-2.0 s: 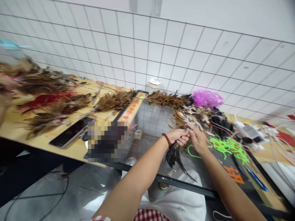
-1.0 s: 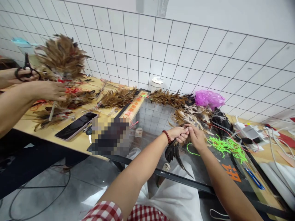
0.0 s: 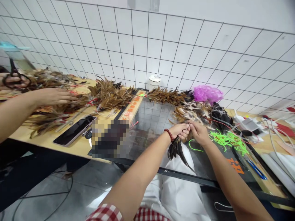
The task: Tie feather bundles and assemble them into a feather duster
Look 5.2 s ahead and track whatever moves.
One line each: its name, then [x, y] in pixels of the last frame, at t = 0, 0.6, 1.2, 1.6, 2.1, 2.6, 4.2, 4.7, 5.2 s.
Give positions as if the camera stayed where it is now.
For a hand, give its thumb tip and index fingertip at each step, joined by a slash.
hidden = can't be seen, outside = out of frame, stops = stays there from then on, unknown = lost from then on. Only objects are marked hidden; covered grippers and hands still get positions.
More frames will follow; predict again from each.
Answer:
black feather bundle: [177, 149] [176, 149] [173, 148] [174, 149] [174, 149] [173, 134] [170, 133] stops
left hand: [190, 126]/[188, 130] [192, 126]/[189, 131] [192, 128]/[189, 131] [193, 129]/[189, 132] [193, 128]/[189, 132] [154, 104]/[155, 105] [81, 110]/[78, 111] [79, 118]/[79, 117] [71, 116]/[75, 113]
right hand: [190, 126]/[186, 122] [191, 127]/[188, 128] [191, 126]/[190, 130] [191, 128]/[189, 131] stops

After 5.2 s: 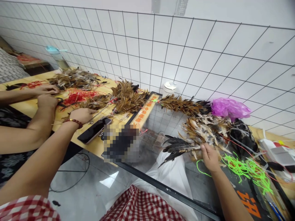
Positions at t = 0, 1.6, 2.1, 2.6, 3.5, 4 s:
black feather bundle: [178, 148] [177, 148] [177, 148] [179, 154] [177, 147] [176, 147]
left hand: [93, 117]/[95, 114] [101, 113]/[99, 113] unknown

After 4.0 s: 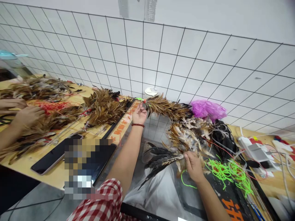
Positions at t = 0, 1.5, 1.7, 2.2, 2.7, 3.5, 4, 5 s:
black feather bundle: [160, 159] [162, 159] [167, 149] [168, 166] [175, 174] [172, 174] [175, 172] [174, 159]
left hand: [141, 109]/[139, 103] [184, 146]/[183, 149] [194, 151]/[192, 157] [203, 159]/[192, 162] [200, 152]/[193, 158] [199, 152]/[192, 157] [200, 153]/[193, 157] [185, 130]/[182, 134]
right hand: [185, 156]/[184, 160] [187, 154]/[185, 158] [193, 154]/[191, 157] [194, 158]/[191, 157] [198, 156]/[194, 143] [195, 153]/[189, 147] [207, 151]/[203, 147] [256, 173]/[250, 169]

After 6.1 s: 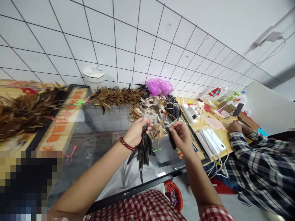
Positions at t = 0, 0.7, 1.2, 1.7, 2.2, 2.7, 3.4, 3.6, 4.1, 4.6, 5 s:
black feather bundle: [144, 146] [139, 143] [137, 142] [139, 153] [142, 153] [141, 151] [137, 145] [137, 145] [136, 145] [139, 149] [138, 129]
single black feather: [172, 139] [148, 141] hidden hidden hidden hidden hidden hidden hidden hidden hidden
single black feather: hidden hidden hidden hidden [188, 144] [194, 139] [176, 140] [169, 140] [150, 140] hidden hidden
left hand: [149, 118]/[148, 122] [145, 113]/[145, 119] [147, 114]/[146, 120] [161, 131]/[155, 137] [159, 128]/[155, 133] [156, 124]/[153, 128] [149, 117]/[147, 122] [149, 117]/[146, 122] [150, 118]/[149, 124] [154, 121]/[152, 126] [143, 102]/[141, 107]
right hand: [171, 129]/[173, 126] [152, 136]/[150, 136] [160, 127]/[157, 120] [157, 128]/[152, 125] [188, 145]/[189, 144] [200, 140]/[197, 138] [167, 116]/[168, 120] [167, 114]/[168, 116] [164, 127]/[160, 128] [151, 121]/[147, 117] [167, 112]/[168, 115]

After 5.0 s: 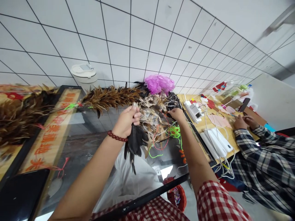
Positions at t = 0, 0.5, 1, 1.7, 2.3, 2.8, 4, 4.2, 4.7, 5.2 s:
black feather bundle: [136, 138] [123, 119] [134, 122] [151, 131] [140, 127] [140, 125] [149, 129] [149, 128] [148, 143] [146, 149]
left hand: [141, 106]/[138, 111] [126, 89]/[126, 93] [138, 92]/[137, 98] [153, 102]/[151, 106] [144, 96]/[142, 101] [145, 96]/[142, 101] [155, 103]/[154, 106] [155, 103]/[154, 107] [166, 113]/[163, 121] [167, 112]/[163, 123]
right hand: [168, 112]/[170, 115] [174, 117]/[173, 118] [165, 116]/[167, 118] [171, 104]/[168, 107] [171, 115]/[169, 114] [158, 117]/[159, 117] [155, 108]/[160, 108] [154, 110]/[159, 108] [164, 107]/[158, 111] [170, 107]/[158, 112]

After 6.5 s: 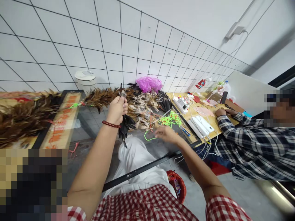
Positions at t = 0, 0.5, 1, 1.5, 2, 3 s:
black feather bundle: [125, 124] [133, 133] [123, 122] [129, 123] stops
left hand: [126, 94]/[126, 100] [145, 110]/[143, 114] [140, 109]/[136, 113] [140, 105]/[140, 112] [135, 101]/[133, 106] [137, 104]/[134, 110]
right hand: [157, 135]/[156, 134] [151, 120]/[150, 122] [140, 103]/[139, 105] [144, 102]/[144, 104] [140, 104]/[138, 107] [142, 102]/[140, 104]

